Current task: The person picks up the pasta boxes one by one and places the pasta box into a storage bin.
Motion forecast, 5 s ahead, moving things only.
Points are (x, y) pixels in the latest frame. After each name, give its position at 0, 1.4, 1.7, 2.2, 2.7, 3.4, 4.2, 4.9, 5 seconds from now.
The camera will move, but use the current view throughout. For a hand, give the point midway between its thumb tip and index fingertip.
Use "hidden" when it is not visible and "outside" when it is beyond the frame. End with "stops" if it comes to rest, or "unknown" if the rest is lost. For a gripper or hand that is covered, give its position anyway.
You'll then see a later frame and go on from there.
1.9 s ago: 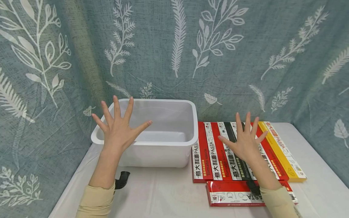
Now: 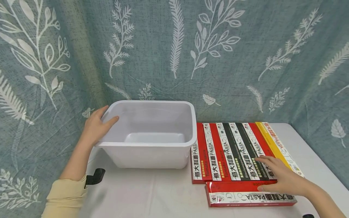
red pasta box: (250, 194) (250, 194) (250, 195) (248, 185) (239, 177) (206, 131) (162, 122) (152, 128) (152, 128)
right hand: (246, 170) (261, 194) (262, 193) (262, 173) (255, 160) (233, 121) (180, 108) (153, 115) (152, 116)

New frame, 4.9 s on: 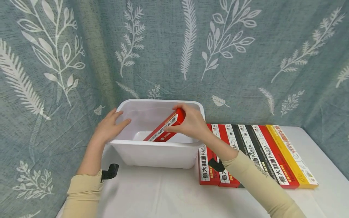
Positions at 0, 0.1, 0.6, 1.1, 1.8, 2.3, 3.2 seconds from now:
right hand: (163, 117) (162, 118) (160, 124) (164, 127) (177, 120) (196, 118) (235, 139)

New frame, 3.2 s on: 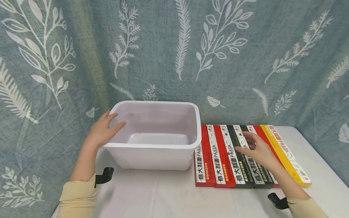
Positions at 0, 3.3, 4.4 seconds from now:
yellow pasta box: (284, 153) hidden (281, 130)

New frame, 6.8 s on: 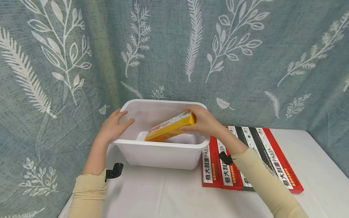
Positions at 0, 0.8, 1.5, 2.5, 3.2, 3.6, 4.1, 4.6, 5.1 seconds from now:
yellow pasta box: (169, 128) (165, 137) stops
right hand: (174, 120) (191, 117) (221, 130) (261, 159) (281, 175) (280, 176) (280, 177) (276, 177) (284, 172)

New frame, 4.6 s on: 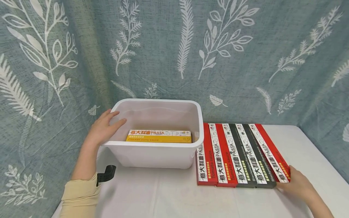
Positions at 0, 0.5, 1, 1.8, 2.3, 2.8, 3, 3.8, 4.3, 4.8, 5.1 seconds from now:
red pasta box: (270, 151) (273, 150) (280, 145) (276, 134) (245, 122) (209, 124) (197, 127) (166, 130) (158, 136) (159, 141) (159, 141)
right hand: (269, 172) (276, 167) (289, 151) (294, 140) (270, 128) (237, 122) (223, 119) (178, 117) (168, 121) (183, 122) (193, 125)

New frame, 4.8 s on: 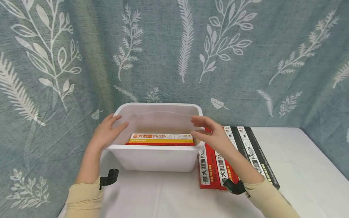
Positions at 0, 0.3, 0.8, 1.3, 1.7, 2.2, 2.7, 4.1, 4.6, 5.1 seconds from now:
right hand: (184, 125) (195, 128) (212, 139) (229, 150) (242, 157) (253, 165) (253, 170) (255, 169) (255, 170) (258, 169)

